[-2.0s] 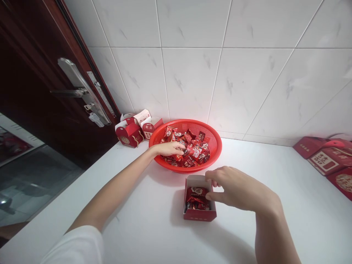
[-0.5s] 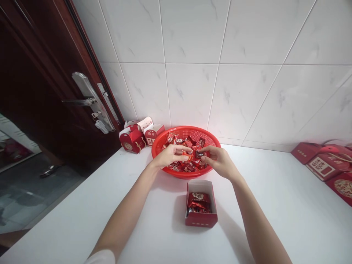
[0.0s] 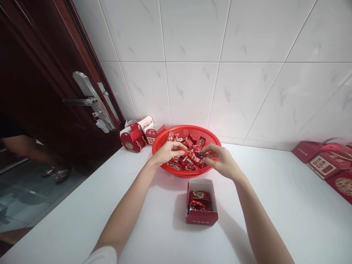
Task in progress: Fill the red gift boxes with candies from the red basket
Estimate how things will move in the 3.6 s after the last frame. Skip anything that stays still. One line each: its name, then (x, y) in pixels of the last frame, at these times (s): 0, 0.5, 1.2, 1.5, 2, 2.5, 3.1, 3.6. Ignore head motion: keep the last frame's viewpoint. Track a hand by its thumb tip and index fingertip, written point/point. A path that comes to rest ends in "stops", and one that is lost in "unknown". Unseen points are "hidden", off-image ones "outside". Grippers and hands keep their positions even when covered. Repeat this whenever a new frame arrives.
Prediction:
small dark-wrapped candy: (201, 155) (198, 164) (202, 199) (202, 204) (202, 204) hidden hidden hidden
left hand: (188, 154)/(188, 151) (180, 152)/(181, 151) (180, 157)/(181, 157) (186, 175)/(191, 176) (196, 198)/(190, 193) (192, 202)/(195, 202) (201, 207)/(203, 202) (198, 213)/(198, 189)
right hand: (205, 158)/(201, 155) (201, 164)/(199, 159) (208, 197)/(205, 201) (209, 191)/(206, 196) (214, 208)/(216, 199) (211, 201)/(218, 197) (209, 199)/(205, 182) (214, 201)/(214, 191)

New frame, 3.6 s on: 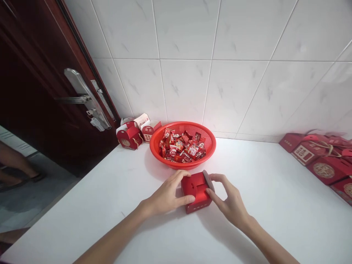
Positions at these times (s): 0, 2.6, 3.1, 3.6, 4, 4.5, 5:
red gift box with rope handles: (129, 136) (128, 154) (182, 192) (189, 195) (188, 194) (190, 202) (185, 199)
left hand: (195, 198)/(194, 178) (124, 148)/(125, 145) (168, 191)/(175, 193) (175, 190)/(182, 182) (174, 198)/(182, 176) (174, 205)/(183, 180) (175, 190)/(184, 171)
right hand: (209, 187)/(209, 179) (187, 201)/(180, 196) (183, 188)/(186, 162) (205, 184)/(196, 179) (204, 182)/(194, 183) (199, 224)/(195, 197) (189, 222)/(185, 195)

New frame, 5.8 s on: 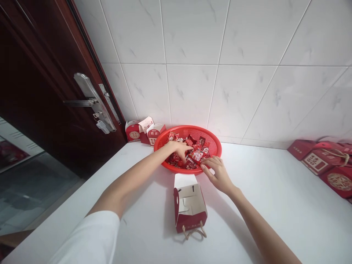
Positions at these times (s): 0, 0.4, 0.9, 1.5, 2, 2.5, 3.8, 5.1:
left hand: (183, 166)/(194, 150) (189, 154)/(190, 152) (184, 144)/(183, 146) (187, 156)/(189, 146) (190, 151)/(189, 146) (186, 146)/(183, 141) (194, 138)/(198, 142) unknown
right hand: (202, 165)/(200, 168) (202, 165)/(201, 170) (202, 164)/(202, 171) (202, 165)/(202, 171) (202, 165)/(202, 171) (202, 164)/(202, 171) (200, 148)/(203, 148) (203, 146)/(204, 144)

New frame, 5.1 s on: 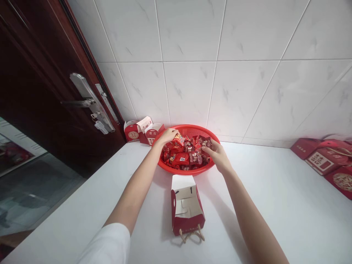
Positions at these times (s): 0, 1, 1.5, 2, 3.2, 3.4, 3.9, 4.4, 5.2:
orange and white candy packet: hidden hidden (187, 133) (196, 137) (195, 136) (199, 137) (199, 139) (198, 139) (201, 138)

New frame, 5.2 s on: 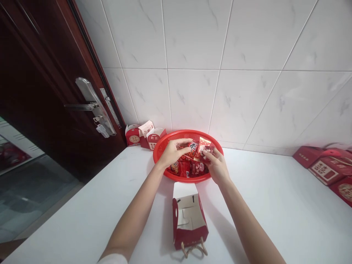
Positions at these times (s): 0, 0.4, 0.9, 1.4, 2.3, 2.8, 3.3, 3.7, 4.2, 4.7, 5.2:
dark red candy packet: (208, 151) (209, 152) (209, 152) (210, 152) (209, 152) (211, 152) (211, 151) (208, 152) (215, 149) (209, 152) (210, 152)
orange and white candy packet: (205, 145) (206, 146) (208, 145) (210, 146) (207, 146) (208, 146) (208, 145) (204, 147) (213, 143) (209, 146) (210, 146)
left hand: (191, 149)/(193, 141) (194, 153)/(196, 141) (195, 153)/(197, 139) (198, 152)/(199, 147) (196, 151)/(197, 147) (184, 159)/(180, 157) (186, 159)/(188, 153) (185, 154)/(188, 152) (194, 150)/(194, 148) (199, 151)/(198, 151) (195, 146)/(184, 157)
right hand: (203, 150)/(203, 147) (203, 149)/(205, 147) (203, 149)/(205, 147) (204, 149)/(206, 147) (203, 150)/(206, 148) (204, 149)/(207, 147) (204, 149)/(208, 147) (202, 152)/(205, 151) (208, 147)/(211, 146) (202, 149)/(203, 145) (203, 150)/(204, 148)

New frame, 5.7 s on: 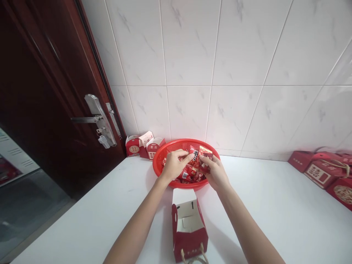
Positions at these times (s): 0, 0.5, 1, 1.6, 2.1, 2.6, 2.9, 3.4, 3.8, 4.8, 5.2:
orange and white candy packet: (205, 153) (203, 152) (196, 155) (193, 153) (200, 150) (203, 151) (204, 150) (198, 148) (198, 152) hidden hidden
red candy with black and white label: (194, 155) (192, 159) (186, 162) (183, 158) (189, 153) (192, 153) (193, 153) (188, 152) (188, 152) hidden hidden
left hand: (195, 154)/(190, 162) (193, 152)/(185, 162) (194, 152)/(191, 159) (187, 147)/(186, 156) (189, 148)/(189, 145) (191, 154)/(190, 149) (193, 152)/(193, 147) (192, 157)/(191, 144) (189, 157)/(190, 146) (180, 154)/(181, 148) (176, 179)/(176, 180)
right hand: (199, 154)/(201, 155) (197, 155)/(197, 154) (192, 160)/(195, 158) (193, 158)/(196, 159) (197, 155)/(200, 155) (197, 154)/(199, 156) (197, 155)/(198, 155) (202, 151)/(202, 153) (209, 151)/(208, 153) (207, 151)/(208, 154) (206, 151)/(207, 154)

